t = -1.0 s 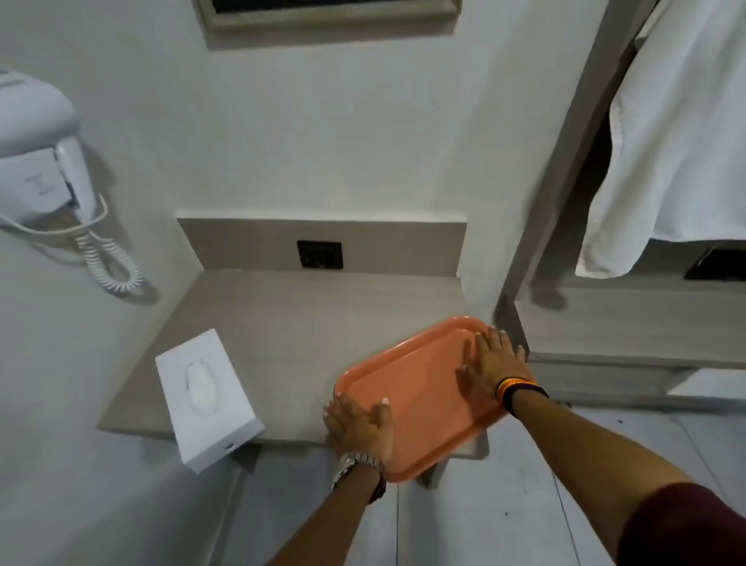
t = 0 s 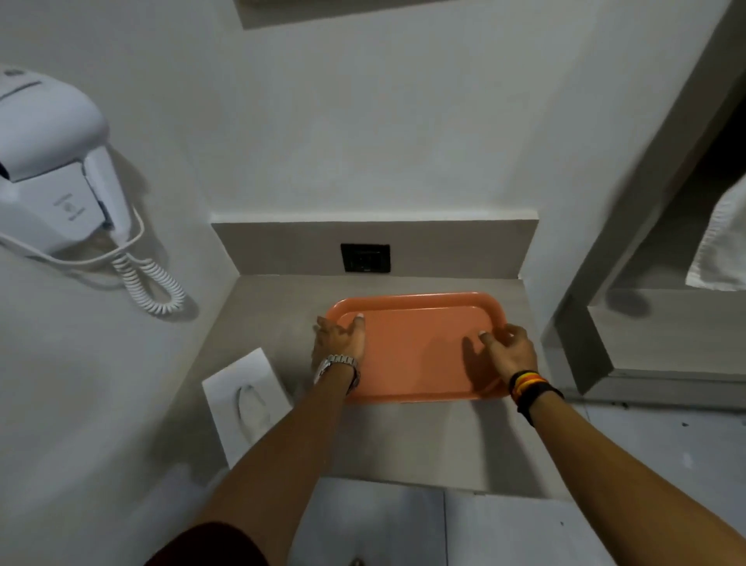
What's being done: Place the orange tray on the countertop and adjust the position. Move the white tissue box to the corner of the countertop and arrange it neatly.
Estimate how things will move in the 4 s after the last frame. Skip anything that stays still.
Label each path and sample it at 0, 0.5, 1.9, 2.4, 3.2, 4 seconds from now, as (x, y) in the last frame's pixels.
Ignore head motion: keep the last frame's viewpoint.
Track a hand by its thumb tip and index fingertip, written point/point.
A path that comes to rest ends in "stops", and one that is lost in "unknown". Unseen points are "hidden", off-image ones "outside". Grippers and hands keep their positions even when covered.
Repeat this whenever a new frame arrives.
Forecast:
orange plastic tray: (416, 348) (395, 330) (400, 310) stops
white tissue box: (253, 413) (253, 413) (253, 413) (261, 413) (237, 315) (231, 313)
left hand: (359, 314)/(316, 318) (337, 305)/(312, 298) (341, 355)/(322, 331) (223, 424)/(204, 423) (210, 307)/(212, 319) (269, 379)/(255, 346)
right hand: (481, 333)/(502, 330) (457, 324)/(479, 318) (391, 367)/(404, 336) (285, 401)/(295, 375) (245, 324)/(257, 312) (300, 405)/(311, 368)

